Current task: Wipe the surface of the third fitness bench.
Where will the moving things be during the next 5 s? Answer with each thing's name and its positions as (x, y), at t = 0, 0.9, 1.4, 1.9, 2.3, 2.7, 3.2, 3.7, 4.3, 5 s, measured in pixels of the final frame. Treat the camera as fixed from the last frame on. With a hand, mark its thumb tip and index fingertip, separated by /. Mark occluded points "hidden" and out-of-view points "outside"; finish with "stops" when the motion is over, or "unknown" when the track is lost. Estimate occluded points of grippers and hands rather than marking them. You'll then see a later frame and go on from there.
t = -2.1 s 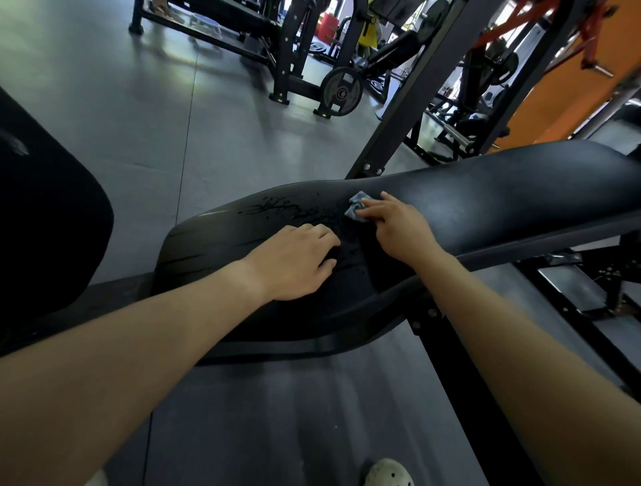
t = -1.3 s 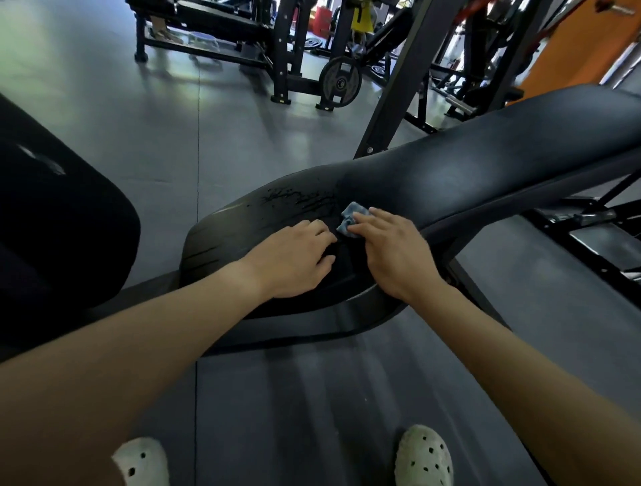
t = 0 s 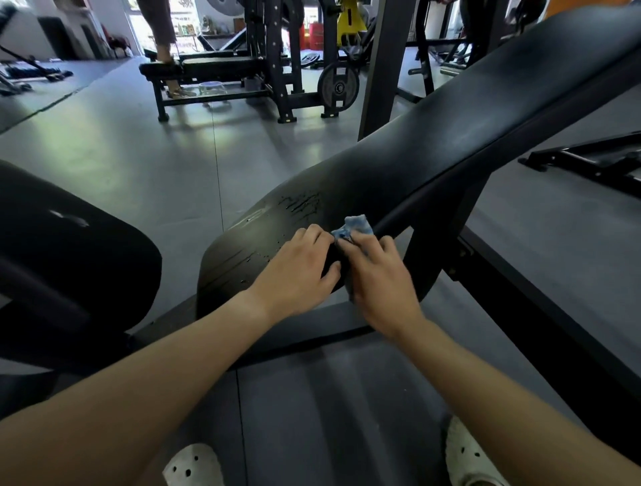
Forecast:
small blue cleaning cloth: (354, 229) (396, 206) (363, 209) (302, 247) (289, 238) (309, 211) (306, 222) (282, 240) (270, 241) (344, 218)
left hand: (338, 261)/(332, 245) (334, 265)/(331, 237) (312, 276)/(299, 247) (291, 294)/(281, 262) (285, 290)/(281, 267) (286, 293)/(283, 259) (280, 292)/(277, 260) (255, 303)/(244, 280) (248, 296)/(241, 290) (297, 300)/(292, 283)
right hand: (351, 271)/(339, 237) (390, 220)/(391, 207) (367, 223)/(362, 218) (315, 261)/(310, 259) (292, 265)/(290, 250) (317, 217)/(306, 205) (319, 231)/(306, 218) (299, 246)/(275, 237) (284, 245)/(264, 232) (370, 238)/(348, 220)

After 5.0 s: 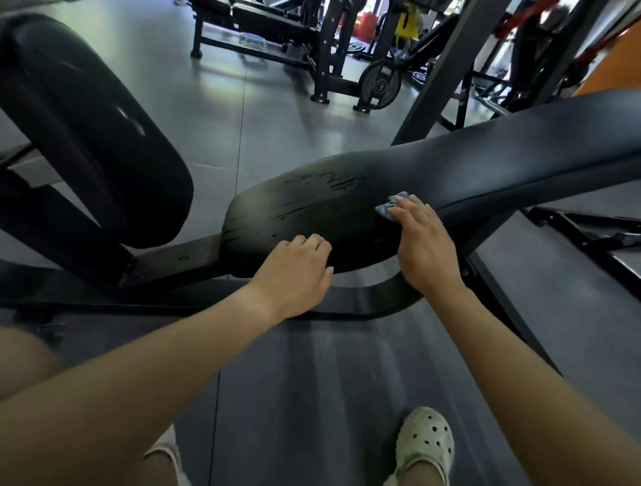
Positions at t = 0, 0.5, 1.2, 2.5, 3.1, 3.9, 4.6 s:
small blue cleaning cloth: (392, 205) (386, 211) (342, 210) (296, 208) (242, 212) (224, 232) (264, 231)
left hand: (332, 265)/(327, 249) (328, 254)/(326, 251) (288, 259)/(302, 239) (227, 252)/(235, 236) (225, 253)/(219, 232) (214, 257)/(219, 231) (246, 252)/(256, 236)
right hand: (410, 230)/(393, 208) (406, 238)/(392, 216) (350, 225)/(342, 214) (299, 226)/(294, 209) (250, 228)/(236, 213) (234, 255)/(224, 237) (273, 263)/(263, 235)

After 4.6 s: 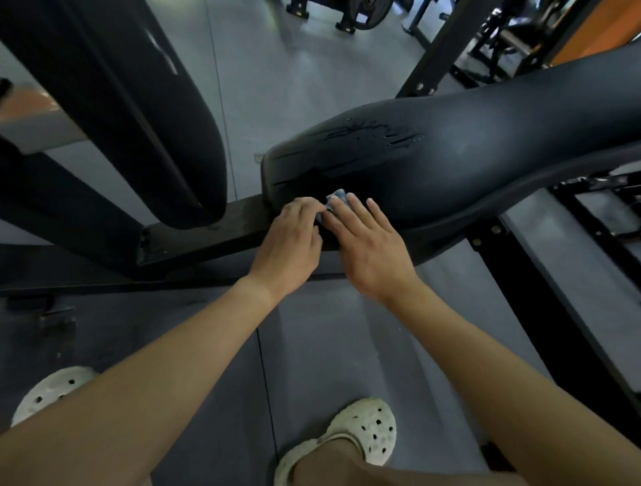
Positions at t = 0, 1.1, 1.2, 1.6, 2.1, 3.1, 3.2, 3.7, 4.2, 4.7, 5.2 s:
small blue cleaning cloth: (334, 203) (472, 180) (474, 179) (438, 196) (418, 208) (403, 180) (419, 161) (394, 164) (379, 159) (383, 153) (411, 115)
left hand: (315, 229)/(324, 209) (374, 223)/(354, 206) (380, 221)/(357, 206) (385, 219)/(359, 207) (387, 219)/(359, 208) (378, 217)/(352, 193) (378, 216)/(354, 188) (372, 208)/(345, 186) (370, 203)/(348, 179) (377, 186)/(358, 160) (379, 178)/(367, 152)
right hand: (347, 240)/(331, 208) (489, 220)/(472, 184) (483, 226)/(471, 184) (451, 230)/(443, 198) (422, 251)/(420, 212) (423, 198)/(402, 178) (437, 175)/(419, 157) (396, 183)/(394, 159) (378, 181)/(374, 156) (386, 174)/(377, 153) (405, 130)/(405, 114)

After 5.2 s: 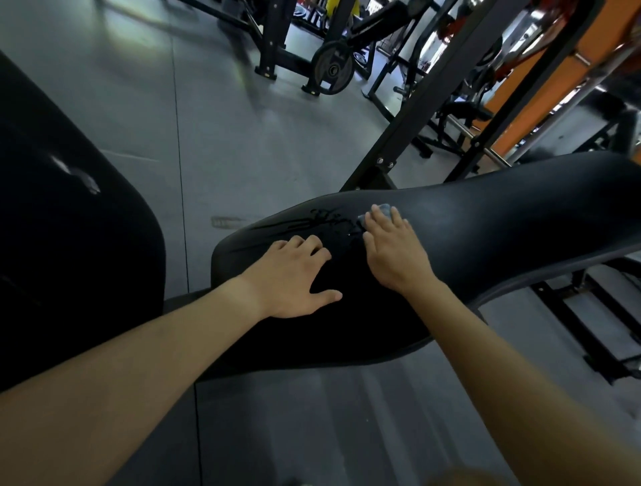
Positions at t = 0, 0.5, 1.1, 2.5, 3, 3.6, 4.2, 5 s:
small blue cleaning cloth: (374, 215) (375, 194) (353, 198) (333, 233) (312, 252) (309, 242) (304, 217) (291, 259)
left hand: (342, 291)/(329, 253) (339, 292)/(330, 251) (339, 292)/(328, 251) (297, 306)/(275, 261) (299, 306)/(275, 263) (302, 308)/(275, 258) (301, 305)/(273, 260) (299, 303)/(274, 254)
right hand: (368, 232)/(368, 212) (380, 200)/(379, 187) (359, 206)/(355, 189) (343, 253)/(332, 225) (326, 268)/(308, 243) (322, 259)/(305, 235) (316, 235)/(300, 212) (305, 277)/(282, 249)

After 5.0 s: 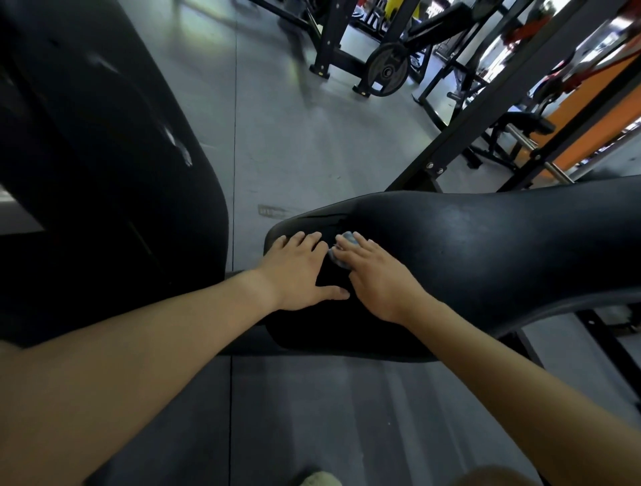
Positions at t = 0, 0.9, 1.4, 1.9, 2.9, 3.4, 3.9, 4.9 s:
small blue cleaning cloth: (342, 250) (333, 233) (323, 268) (337, 298) (327, 208) (296, 239) (262, 264) (346, 202)
left hand: (347, 291)/(325, 243) (298, 300)/(282, 266) (298, 299)/(282, 262) (293, 303)/(276, 275) (294, 306)/(276, 287) (293, 308)/(282, 273) (286, 321)/(286, 301) (303, 283)/(305, 266)
right hand: (354, 268)/(334, 239) (347, 249)/(331, 228) (340, 283)/(316, 263) (355, 307)/(331, 284) (330, 223)/(321, 207) (318, 253)/(292, 232) (284, 271)/(254, 263) (346, 216)/(337, 206)

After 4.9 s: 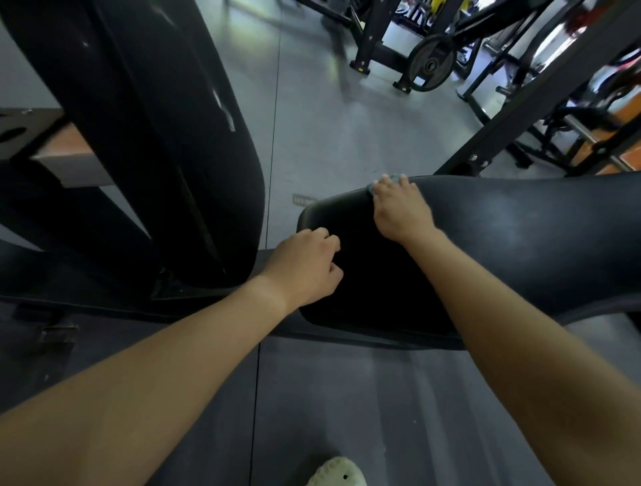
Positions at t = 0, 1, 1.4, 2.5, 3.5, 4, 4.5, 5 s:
small blue cleaning cloth: (383, 183) (330, 275) (314, 258) (384, 261) (229, 172) (243, 151) (262, 193) (242, 146)
left hand: (335, 259)/(338, 244) (304, 304)/(309, 276) (298, 308)/(306, 294) (308, 311)/(300, 302) (215, 228)/(214, 209) (218, 233)/(215, 216) (222, 233)/(216, 220) (217, 234)/(211, 222)
right hand: (382, 197)/(373, 189) (345, 296)/(320, 270) (316, 290)/(303, 256) (386, 286)/(377, 264) (235, 201)/(229, 171) (244, 164)/(238, 132) (264, 212)/(259, 187) (255, 184)/(246, 144)

